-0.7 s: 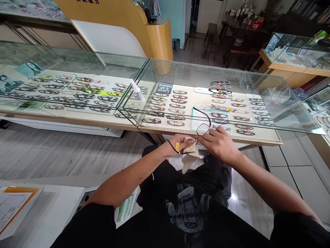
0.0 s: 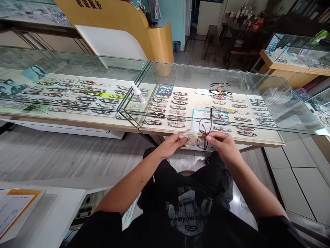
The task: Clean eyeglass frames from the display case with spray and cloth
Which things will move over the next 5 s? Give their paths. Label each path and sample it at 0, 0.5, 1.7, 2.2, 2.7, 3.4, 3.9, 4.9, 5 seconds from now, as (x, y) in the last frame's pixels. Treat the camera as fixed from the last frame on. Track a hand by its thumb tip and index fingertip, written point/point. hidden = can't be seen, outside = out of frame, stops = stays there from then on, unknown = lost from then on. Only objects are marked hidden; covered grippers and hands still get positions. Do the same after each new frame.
dark-framed eyeglasses with yellow tag: (204, 134) (200, 139) (197, 136) (195, 137) (196, 137) (200, 134) stops
beige cleaning cloth: (192, 140) (191, 150) (195, 149) (194, 151) (194, 150) (198, 148) (198, 147) (196, 144) (195, 144)
left hand: (188, 139)/(193, 135) (187, 154)/(195, 153) (194, 141)/(195, 147) (196, 142)/(195, 148) (193, 139)/(193, 148) (201, 146)/(201, 144) (200, 140)/(199, 141) (202, 136)/(199, 140) (198, 132)/(194, 142)
right hand: (205, 138)/(204, 138) (203, 141)/(204, 144) (199, 138)/(199, 140) (196, 140)/(196, 141) (197, 139)/(197, 141) (202, 136)/(202, 137) stops

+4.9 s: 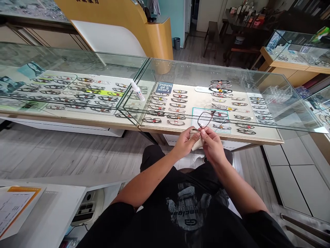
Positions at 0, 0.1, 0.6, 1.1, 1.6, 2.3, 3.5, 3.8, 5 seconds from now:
dark-framed eyeglasses with yellow tag: (200, 128) (200, 129) (201, 128) (214, 121) (226, 113) (220, 123) hidden hidden hidden
beige cleaning cloth: (196, 141) (195, 141) (196, 139) (195, 131) (175, 88) (175, 106) stops
left hand: (201, 133)/(198, 137) (198, 129)/(194, 139) (200, 131)/(196, 138) (197, 122)/(195, 133) (174, 82)/(172, 86) (193, 114)/(195, 91) unknown
right hand: (201, 131)/(201, 133) (200, 132)/(200, 134) (202, 130)/(202, 133) (218, 122)/(215, 125) (232, 114)/(229, 118) (224, 122)/(221, 127) unknown

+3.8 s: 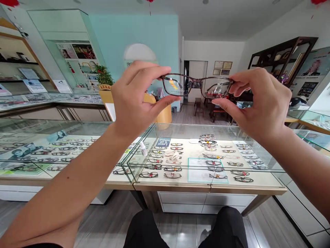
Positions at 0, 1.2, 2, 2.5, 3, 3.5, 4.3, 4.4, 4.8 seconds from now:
dark-framed eyeglasses with yellow tag: (196, 85) (208, 60) (180, 58) (186, 70) (193, 152) (191, 181) (192, 180) (192, 180) (195, 182)
left hand: (184, 106)/(170, 72) (182, 80)/(166, 45) (163, 93)/(132, 38) (168, 99)/(144, 45) (182, 160)/(178, 146) (184, 189)/(180, 176) (185, 188)/(180, 176) (186, 187)/(181, 175) (188, 190)/(184, 178)
right hand: (215, 103)/(225, 82) (225, 84)/(242, 53) (204, 87)/(222, 49) (210, 94)/(229, 59) (205, 159)/(210, 146) (202, 189)/(205, 176) (203, 186)/(206, 175) (203, 186)/(206, 175) (206, 186)/(209, 179)

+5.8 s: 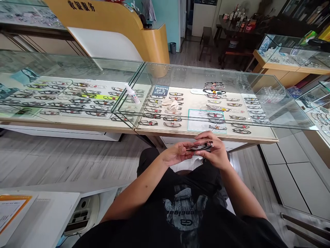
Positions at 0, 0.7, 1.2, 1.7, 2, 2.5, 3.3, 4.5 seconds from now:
dark-framed eyeglasses with yellow tag: (200, 146) (199, 126) (215, 100) stops
thin round-framed eyeglasses: (214, 85) (214, 85) (214, 85) (214, 85) (214, 85) (213, 84) (183, 138) (183, 140)
left hand: (186, 150)/(197, 145) (187, 140)/(200, 144) (182, 141)/(191, 143) (182, 142)/(190, 144) (183, 141)/(192, 144) (179, 142)/(188, 144) (181, 131)/(189, 125) (183, 144)/(182, 136)
right hand: (195, 154)/(194, 144) (203, 127)/(200, 126) (220, 99)/(219, 100) unknown

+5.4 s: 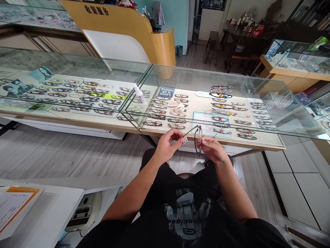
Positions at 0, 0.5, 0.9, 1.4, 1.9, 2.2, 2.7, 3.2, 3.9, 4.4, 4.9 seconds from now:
small white spray bottle: (140, 95) (140, 95) (140, 95) (140, 95) (140, 95) (135, 93) (137, 93) (156, 124) (183, 137) (185, 144) (143, 93)
thin round-framed eyeglasses: (199, 139) (199, 139) (198, 140) (206, 137) (212, 139) (224, 141) (223, 143) (199, 139) (193, 147) (202, 141) (208, 141)
left hand: (184, 139)/(183, 137) (174, 131)/(169, 127) (193, 142)/(194, 138) (184, 136)/(185, 138) (175, 128)/(177, 133) (141, 92)/(131, 89) (146, 97)/(142, 97) (144, 109)/(158, 133) (190, 133)/(181, 144) (193, 141)/(183, 151) (151, 100)/(145, 94)
right hand: (202, 141)/(200, 145) (204, 140)/(203, 143) (202, 141)/(201, 144) (206, 139)/(204, 140) (218, 139)/(216, 141) (229, 145)/(228, 144) (225, 146)/(224, 143) (204, 139)/(204, 139) (196, 146)/(195, 147) (204, 140)/(203, 141) (209, 140)/(208, 143)

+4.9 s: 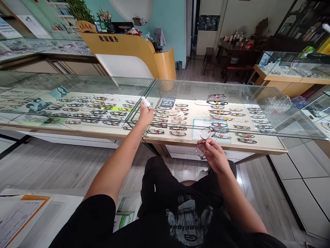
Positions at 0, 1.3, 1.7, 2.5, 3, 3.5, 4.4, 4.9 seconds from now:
beige cleaning cloth: (177, 116) (179, 115) (179, 116) (187, 143) (189, 139) (190, 138) stops
thin round-framed eyeglasses: (204, 142) (208, 143) (209, 143) (197, 145) (192, 147) (191, 147) (193, 143) (194, 144)
left hand: (154, 110)/(149, 105) (180, 117)/(179, 115) (177, 110)/(176, 115) (187, 137)/(188, 142) (190, 137)/(192, 138) (190, 131)/(190, 138) (193, 137)/(194, 134) (190, 132)/(192, 139)
right hand: (206, 142)/(207, 145) (212, 144)/(212, 146) (212, 144)/(212, 147) (200, 145)/(198, 147) (194, 147)/(191, 147) (190, 148)/(187, 147) (196, 141)/(194, 144) (196, 144)/(193, 144)

